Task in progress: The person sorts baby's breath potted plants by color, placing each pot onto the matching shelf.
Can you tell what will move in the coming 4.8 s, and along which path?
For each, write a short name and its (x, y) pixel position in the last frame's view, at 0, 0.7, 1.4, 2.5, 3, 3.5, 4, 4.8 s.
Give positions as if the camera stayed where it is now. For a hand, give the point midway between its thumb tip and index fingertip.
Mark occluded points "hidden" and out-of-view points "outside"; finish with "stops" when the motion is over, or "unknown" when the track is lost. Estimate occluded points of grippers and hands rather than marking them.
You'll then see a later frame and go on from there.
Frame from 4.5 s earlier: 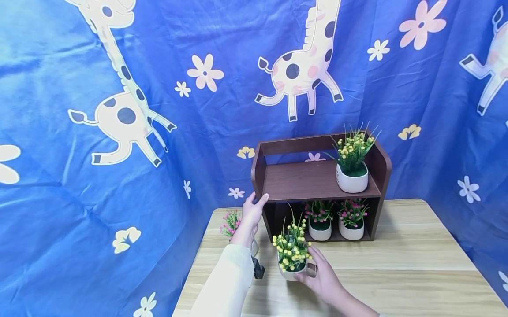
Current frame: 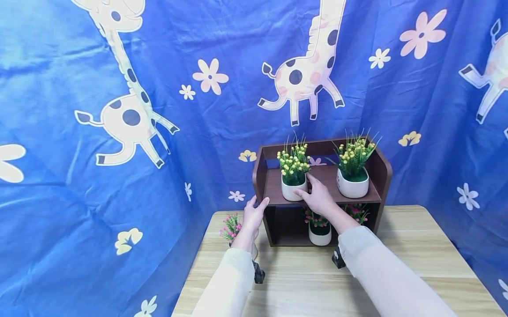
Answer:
left hand: (251, 196) (251, 196) (250, 196) (254, 224) (256, 256) (241, 268) (226, 264) (225, 256)
right hand: (288, 180) (288, 179) (288, 180) (315, 199) (349, 208) (369, 198) stops

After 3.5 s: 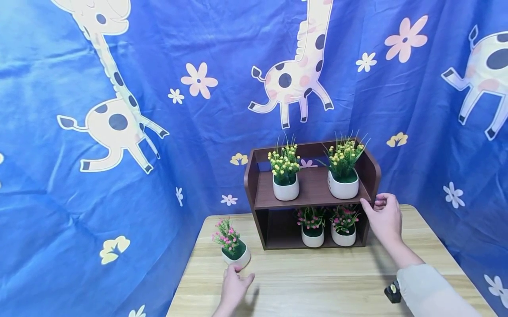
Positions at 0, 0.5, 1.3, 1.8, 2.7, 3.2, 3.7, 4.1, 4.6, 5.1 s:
pink baby's breath in white pot: (232, 246) (232, 246) (232, 245) (231, 243) (232, 249) (242, 253) (254, 258) (265, 258) (273, 254) (277, 248)
left hand: (234, 273) (219, 269) (217, 261) (219, 257) (219, 261) (228, 265) (238, 269) (247, 270) (256, 266) (264, 259)

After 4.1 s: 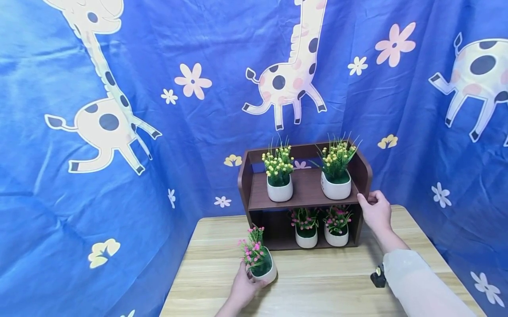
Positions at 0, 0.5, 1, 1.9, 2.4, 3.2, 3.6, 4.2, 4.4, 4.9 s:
pink baby's breath in white pot: (260, 258) (268, 254) (272, 248) (272, 242) (272, 238) (273, 233) (275, 230) stops
left hand: (242, 271) (251, 268) (258, 260) (255, 252) (256, 251) (257, 246) (258, 242) (261, 238) stops

